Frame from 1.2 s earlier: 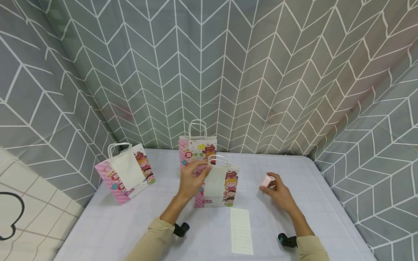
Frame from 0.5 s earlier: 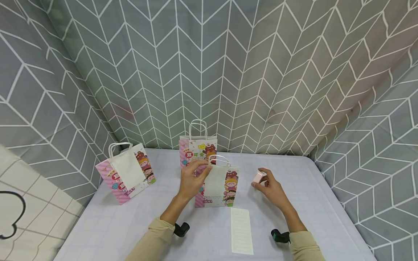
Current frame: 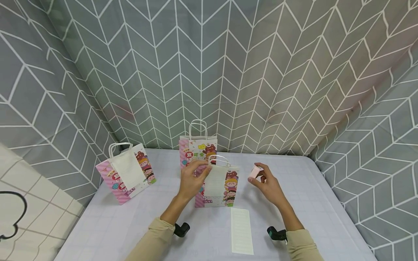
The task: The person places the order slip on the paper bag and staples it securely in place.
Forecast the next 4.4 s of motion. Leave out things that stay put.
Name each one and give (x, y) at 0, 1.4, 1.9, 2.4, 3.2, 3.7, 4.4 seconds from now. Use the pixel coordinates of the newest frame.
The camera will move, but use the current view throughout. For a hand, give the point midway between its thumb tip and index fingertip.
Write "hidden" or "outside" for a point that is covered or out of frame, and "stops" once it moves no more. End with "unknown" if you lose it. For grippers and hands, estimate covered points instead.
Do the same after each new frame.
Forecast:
small pink stapler: (255, 172) (247, 157) (242, 153) (232, 152) (224, 155) (221, 157) (219, 160)
right hand: (251, 172) (244, 158) (240, 153) (230, 153) (220, 155) (217, 157) (214, 161)

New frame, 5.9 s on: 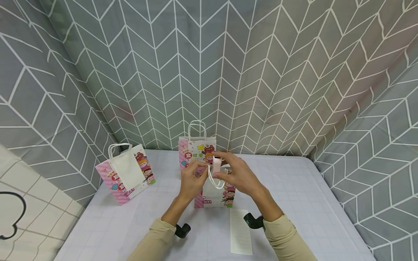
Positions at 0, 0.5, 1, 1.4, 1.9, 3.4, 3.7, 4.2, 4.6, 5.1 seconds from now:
left hand: (208, 168) (208, 168) (208, 168) (211, 168) (215, 166) (217, 165) stops

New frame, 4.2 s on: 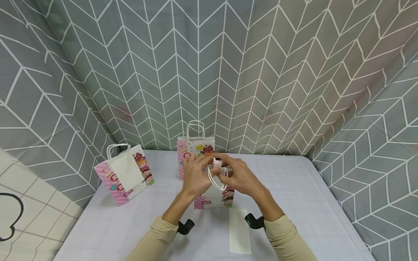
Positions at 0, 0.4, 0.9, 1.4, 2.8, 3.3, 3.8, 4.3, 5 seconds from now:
small pink stapler: (217, 165) (217, 164) (218, 165) (217, 164) (217, 165) (217, 166) (218, 164) (221, 158) (231, 157)
pink cartoon paper bag with white slip: (214, 188) (214, 188) (215, 188) (214, 188) (214, 188) (214, 188) (215, 188) (214, 187) (205, 186)
left hand: (216, 165) (217, 166) (217, 167) (217, 167) (216, 166) (215, 168) (206, 169) (200, 176) (191, 175)
right hand: (213, 167) (214, 167) (214, 167) (212, 167) (213, 167) (212, 166) (216, 164) (220, 160) (230, 158)

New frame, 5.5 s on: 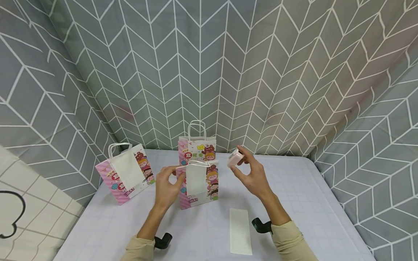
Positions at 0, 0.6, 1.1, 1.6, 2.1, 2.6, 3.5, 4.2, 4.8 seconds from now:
small pink stapler: (235, 158) (237, 158) (239, 158) (240, 158) (243, 159) (246, 160) (250, 162) (259, 169) (266, 178)
pink cartoon paper bag with white slip: (198, 184) (182, 182) (171, 178) (162, 174) (155, 171) (152, 170) (150, 166) stops
left hand: (181, 173) (163, 171) (150, 169) (141, 167) (135, 166) (132, 165) (133, 166) (152, 164) (164, 160)
right hand: (234, 159) (236, 159) (238, 159) (239, 159) (242, 160) (245, 160) (249, 162) (258, 169) (266, 178)

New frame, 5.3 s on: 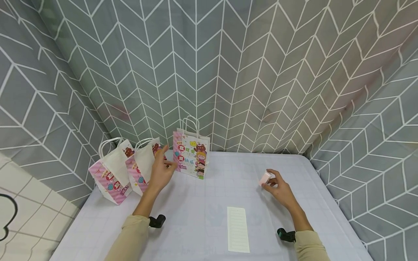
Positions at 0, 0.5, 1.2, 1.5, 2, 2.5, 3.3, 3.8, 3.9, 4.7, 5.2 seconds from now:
small pink stapler: (265, 178) (266, 181) (266, 184) (268, 184) (271, 184) stops
pink cartoon paper bag: (191, 154) (191, 154) (193, 155) (195, 157) (197, 160) (197, 164) (200, 172) (200, 176) (200, 177) (200, 180) (201, 181)
left hand: (170, 155) (173, 155) (175, 155) (175, 155) (178, 156) (178, 160) (180, 167) (180, 171) (180, 171) (180, 174) (181, 176)
right hand: (265, 178) (266, 181) (265, 184) (266, 184) (270, 184) (272, 184) (275, 186) (275, 186) (275, 186) (274, 180) (257, 184)

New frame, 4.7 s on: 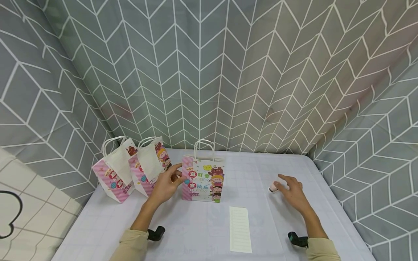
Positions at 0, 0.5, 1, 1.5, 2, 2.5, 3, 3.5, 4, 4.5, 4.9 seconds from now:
pink cartoon paper bag: (203, 179) (204, 180) (204, 181) (206, 182) (206, 182) (207, 183) (208, 183) (209, 185) (212, 187) stops
white lined order slip: (240, 229) (240, 229) (240, 229) (240, 229) (240, 230) (240, 228) (241, 226) (242, 226) (242, 226) (242, 223) (242, 217)
left hand: (183, 173) (183, 175) (184, 176) (185, 177) (185, 177) (187, 178) (187, 178) (189, 179) (192, 180) stops
right hand: (277, 181) (260, 184) (247, 199) (241, 207) (241, 211) (242, 214) (243, 216) (244, 215) (244, 216) (247, 212) (249, 208)

